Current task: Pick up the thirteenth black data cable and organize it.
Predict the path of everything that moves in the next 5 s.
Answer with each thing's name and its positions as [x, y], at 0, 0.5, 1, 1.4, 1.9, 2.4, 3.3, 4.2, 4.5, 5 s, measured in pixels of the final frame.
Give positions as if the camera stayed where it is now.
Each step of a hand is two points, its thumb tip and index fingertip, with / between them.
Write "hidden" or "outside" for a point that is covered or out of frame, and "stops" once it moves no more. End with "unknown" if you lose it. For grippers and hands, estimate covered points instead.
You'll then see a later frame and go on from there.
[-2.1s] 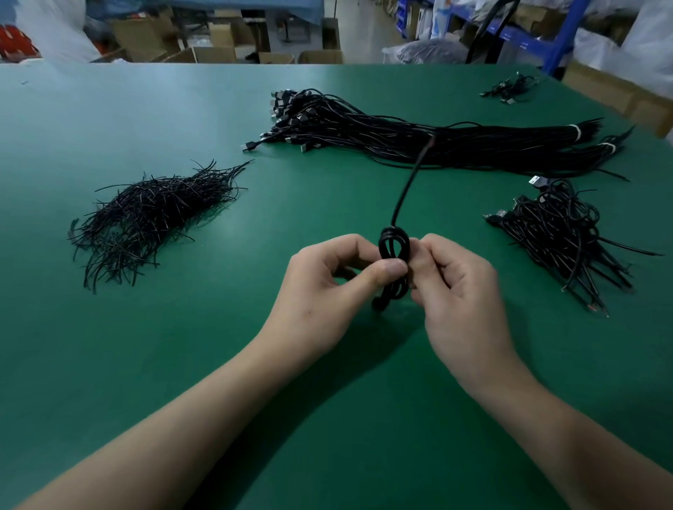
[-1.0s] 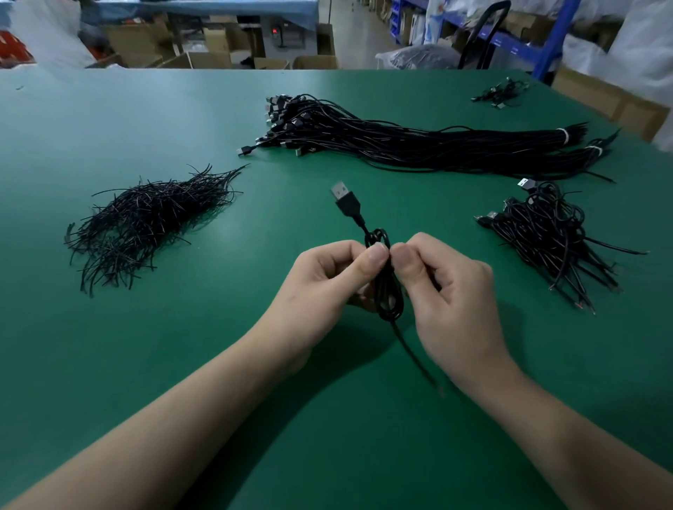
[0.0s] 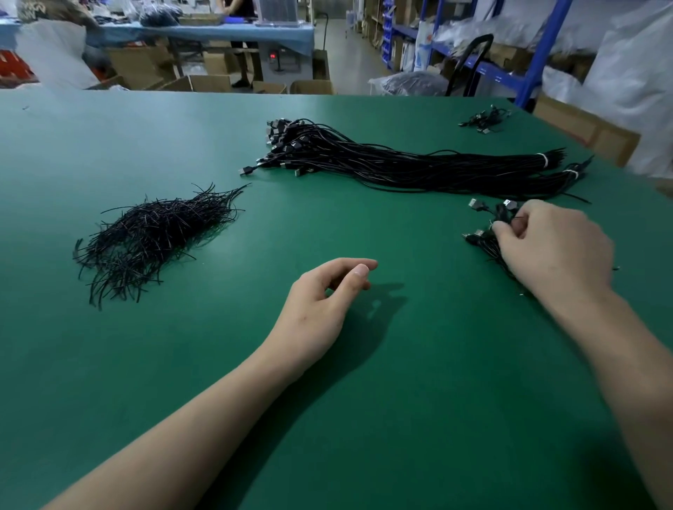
coiled black USB cable: [505, 219] [503, 233] [501, 246] stops
black USB cable: hidden hidden hidden hidden hidden hidden [338, 159] [405, 215] [394, 208] [396, 202]
banded bundle of long black cables: [433, 179] [433, 179] [433, 179] [433, 179] [433, 179] [433, 179] [433, 179] [433, 179] [445, 197] [440, 193]
left hand: [360, 267]/[377, 264] [358, 269]/[376, 268] [317, 234]/[324, 225] [312, 184]/[301, 168] [311, 172]/[310, 171] [310, 173]/[314, 174] [316, 157]/[332, 151] [364, 226]/[365, 248] [392, 205]/[399, 231] [377, 182]/[390, 201]
right hand: [501, 223]/[519, 240] [461, 238]/[475, 226] [334, 266]/[331, 260] [329, 272]/[328, 269] [325, 271]/[327, 268] [330, 266]/[332, 265] [379, 219]/[374, 213] [393, 220]/[383, 245] [371, 239]/[370, 260] [447, 209]/[463, 200]

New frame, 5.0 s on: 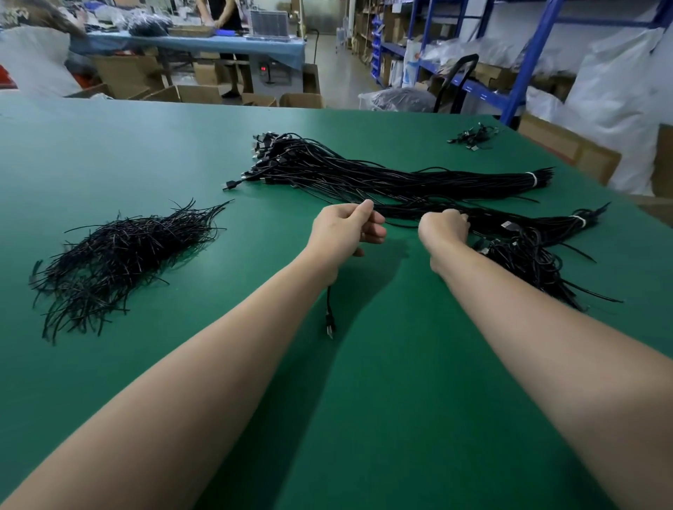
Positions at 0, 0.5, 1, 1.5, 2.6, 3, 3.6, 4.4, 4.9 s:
black USB cable: [387, 223] [345, 204] [347, 219] [355, 233] [338, 269] [300, 266] [304, 284] [291, 270] [271, 278]
left hand: [367, 202]/[381, 222] [312, 185]/[328, 198] [350, 237]/[329, 216] [326, 240]/[321, 248] [304, 270]/[298, 273] [277, 272]/[262, 283] [330, 171]/[331, 195] [370, 321]/[372, 317] [335, 300]/[342, 303]
right hand: [439, 228]/[455, 219] [442, 214]/[464, 196] [435, 216]/[453, 199] [430, 211]/[450, 199] [429, 202]/[445, 202] [426, 207]/[444, 199] [308, 291]/[289, 320] [378, 308]/[376, 350] [387, 338]/[384, 374]

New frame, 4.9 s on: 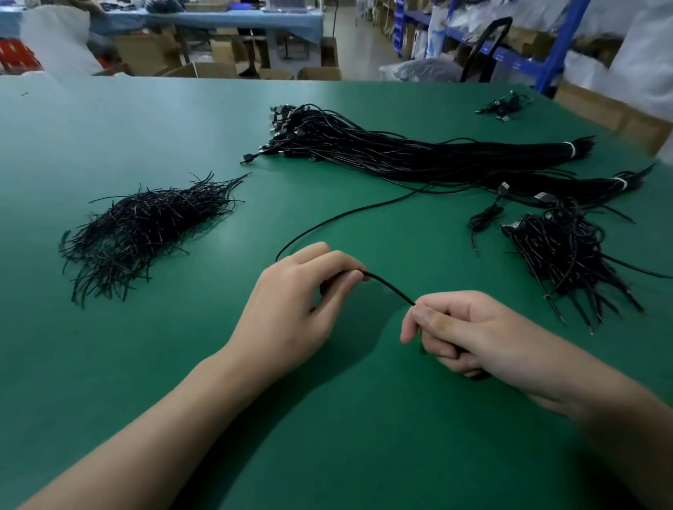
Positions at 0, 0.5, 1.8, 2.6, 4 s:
black USB cable: [289, 245] [273, 251] [399, 301] [371, 271] [377, 298]
left hand: [354, 269]/[362, 273] [378, 282]/[385, 286] [391, 303]/[387, 309] [358, 259]/[379, 253] [364, 270]/[359, 272]
right hand: [409, 308]/[405, 345] [398, 302]/[382, 335] [395, 244]/[371, 249] [383, 269]/[380, 304] [377, 281]/[367, 330]

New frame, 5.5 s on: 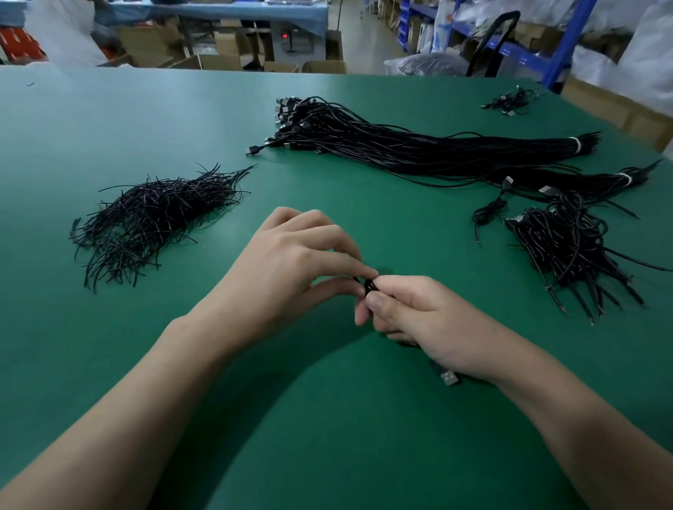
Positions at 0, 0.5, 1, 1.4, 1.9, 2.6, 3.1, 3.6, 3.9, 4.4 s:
black USB cable: [369, 286] [366, 294] [362, 303] [370, 308] [336, 232] [409, 254] [377, 255] [377, 267] [366, 263] [366, 276]
left hand: [366, 285]/[373, 273] [360, 285]/[357, 282] [357, 300]/[357, 292] [374, 283]/[371, 279] [325, 234]/[327, 234] [389, 279]/[399, 301] [402, 258]/[408, 257] [369, 234]/[393, 258] [361, 227]/[395, 248] [374, 228]/[413, 256]
right hand: [368, 292]/[359, 322] [370, 288]/[369, 294] [362, 297]/[359, 291] [361, 302]/[364, 297] [431, 223]/[411, 238] [400, 239]/[384, 272] [375, 271]/[347, 279] [382, 256]/[363, 267] [369, 248]/[341, 259] [366, 255]/[361, 285]

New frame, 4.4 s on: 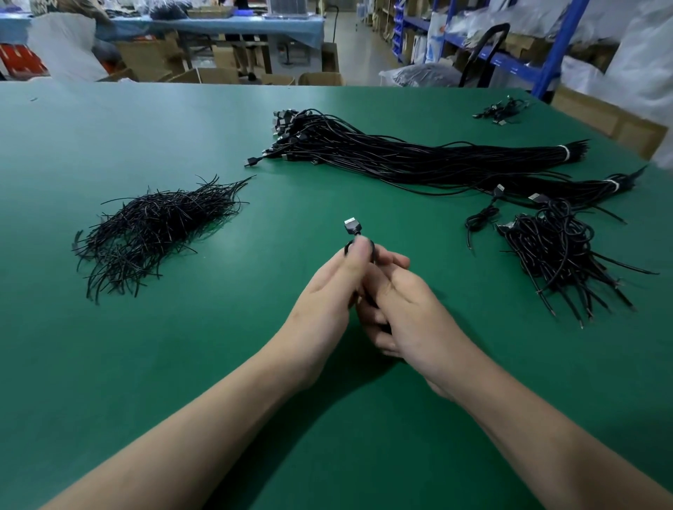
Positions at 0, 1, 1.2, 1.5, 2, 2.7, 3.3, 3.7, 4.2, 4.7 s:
black USB cable: [361, 284] [361, 272] [378, 250] [389, 250] [381, 257] [383, 256] [395, 245] [377, 259] [382, 260] [372, 264]
black twist tie: hidden hidden hidden hidden hidden hidden [375, 251] [368, 268] [375, 278] [384, 283]
left hand: [368, 238]/[405, 265] [354, 242]/[380, 262] [342, 226]/[374, 256] [188, 226]/[169, 236] [164, 229]/[156, 234] [164, 197]/[154, 199] [359, 268]/[367, 260] [362, 276]/[375, 276] [366, 272]/[381, 270] [366, 279]/[370, 258]
right hand: [360, 264]/[356, 293] [365, 261]/[365, 297] [381, 257]/[378, 290] [394, 256]/[390, 287] [387, 261]/[383, 293] [388, 261]/[384, 293] [397, 248]/[394, 282] [380, 263]/[387, 289] [386, 264]/[385, 293] [374, 268]/[379, 305]

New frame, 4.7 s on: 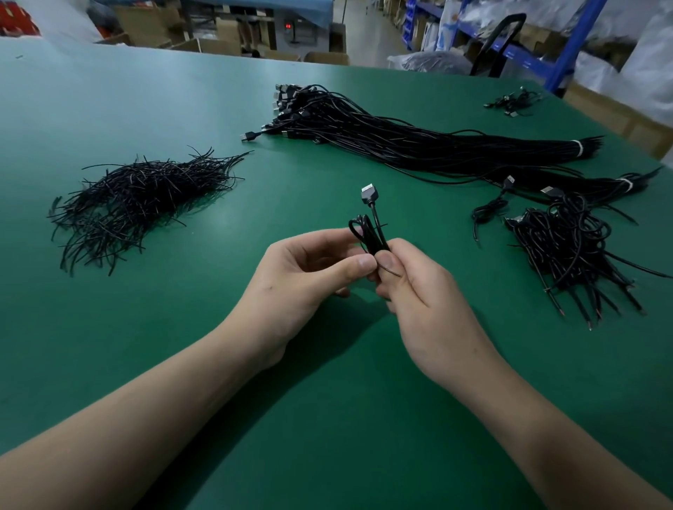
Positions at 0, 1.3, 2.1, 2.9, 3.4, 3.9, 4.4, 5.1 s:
black USB cable: [375, 246] [375, 255] [368, 253] [350, 250] [364, 263] [372, 267] [387, 259] [407, 254]
black twist tie: [387, 268] [392, 262] [384, 240] [361, 240] [372, 259] [379, 265] [397, 256] hidden
left hand: [369, 263]/[373, 241] [376, 267]/[383, 250] [364, 248]/[379, 246] [348, 243]/[366, 245] [366, 261]/[378, 277] [368, 266]/[388, 257] [385, 262]/[391, 250] [372, 233]/[380, 285]
right hand: [378, 251]/[381, 291] [370, 273]/[344, 248] [372, 248]/[357, 279] [368, 264]/[383, 248] [379, 258]/[382, 265] [378, 259]/[390, 277] [406, 234]/[409, 282] [417, 227]/[418, 276]

